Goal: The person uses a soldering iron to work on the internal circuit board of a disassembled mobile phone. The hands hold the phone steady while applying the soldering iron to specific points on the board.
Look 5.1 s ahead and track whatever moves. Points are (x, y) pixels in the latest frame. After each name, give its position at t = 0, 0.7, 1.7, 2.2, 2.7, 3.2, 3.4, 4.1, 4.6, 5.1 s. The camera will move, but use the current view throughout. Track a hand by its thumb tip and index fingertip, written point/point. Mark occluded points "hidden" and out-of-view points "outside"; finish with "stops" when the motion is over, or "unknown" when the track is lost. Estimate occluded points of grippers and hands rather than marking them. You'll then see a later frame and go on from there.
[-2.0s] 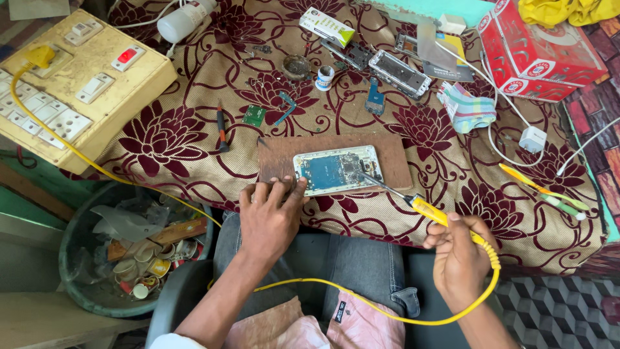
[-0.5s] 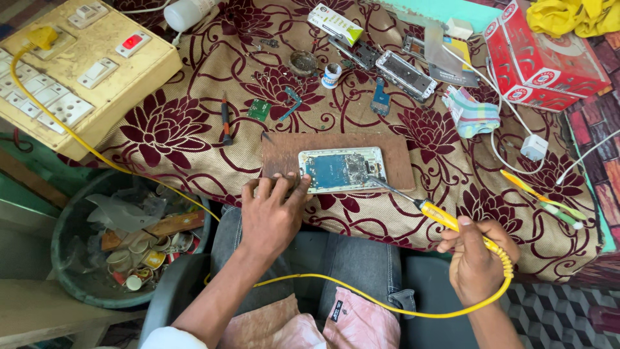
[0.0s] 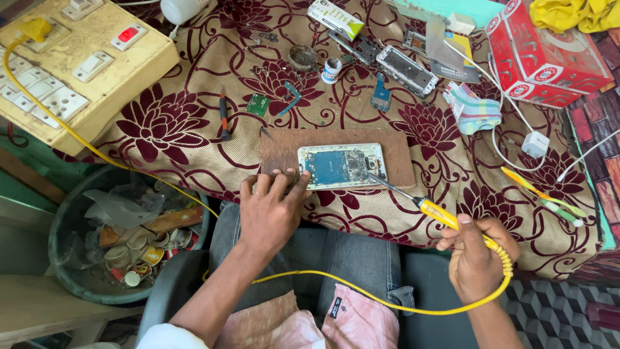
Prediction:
right hand: (466, 219)/(463, 228) (466, 220)/(464, 227) (461, 221)/(460, 232) (459, 222)/(459, 230) (449, 227)/(447, 231) (454, 223)/(449, 223) (462, 216)/(450, 211) (451, 217)/(449, 202) (452, 210)/(437, 197) (449, 212)/(439, 199)

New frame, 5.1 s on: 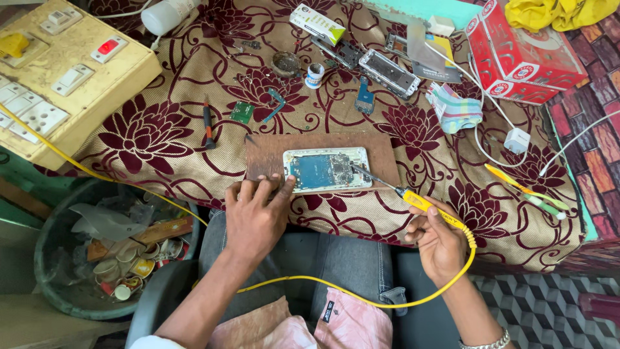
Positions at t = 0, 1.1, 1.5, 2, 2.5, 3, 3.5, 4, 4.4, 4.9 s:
yellow soldering iron: (417, 201) (415, 202) (415, 203) (415, 204) (407, 207) (397, 210) (421, 203) stops
right hand: (436, 210)/(426, 198) (434, 214)/(425, 197) (429, 215)/(425, 199) (426, 219)/(422, 204) (418, 224)/(414, 209) (411, 228)/(406, 212) (441, 214)/(431, 198) (438, 215)/(427, 201) (436, 214)/(424, 201) (437, 213)/(430, 208)

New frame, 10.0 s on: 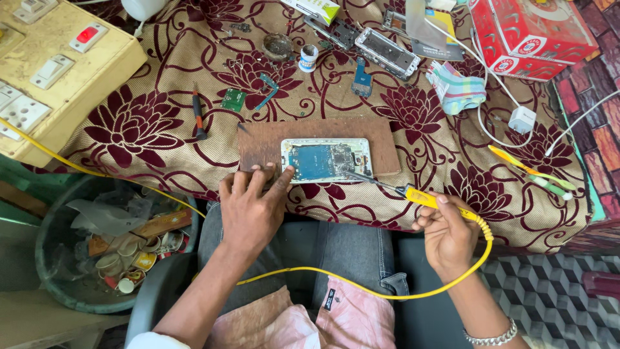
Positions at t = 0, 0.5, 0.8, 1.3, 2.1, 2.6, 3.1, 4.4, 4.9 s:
yellow soldering iron: (422, 198) (423, 196) (420, 195) (426, 193) (435, 193) (429, 191) (422, 195) stops
right hand: (443, 199)/(433, 197) (444, 199)/(435, 193) (441, 197)/(430, 196) (448, 195)/(436, 189) (465, 198)/(447, 189) (455, 192)/(440, 186) (446, 197)/(431, 192) (453, 203)/(442, 196) (452, 202)/(441, 195)

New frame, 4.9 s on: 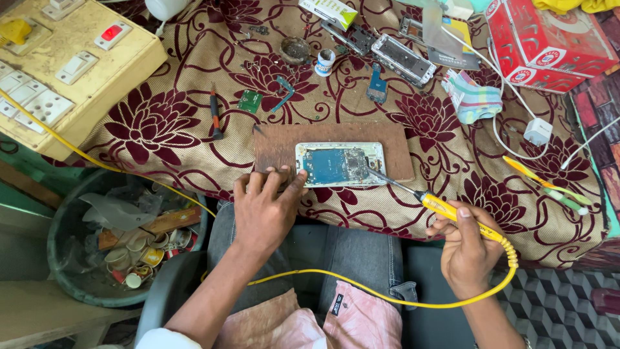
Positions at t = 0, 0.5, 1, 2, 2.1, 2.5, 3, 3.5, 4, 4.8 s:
right hand: (465, 211)/(453, 204) (466, 212)/(454, 203) (469, 211)/(455, 204) (464, 202)/(449, 197) (461, 201)/(446, 196) (460, 208)/(445, 201) (456, 212)/(442, 204) (458, 210)/(440, 205) (453, 210)/(439, 204) (462, 210)/(447, 202)

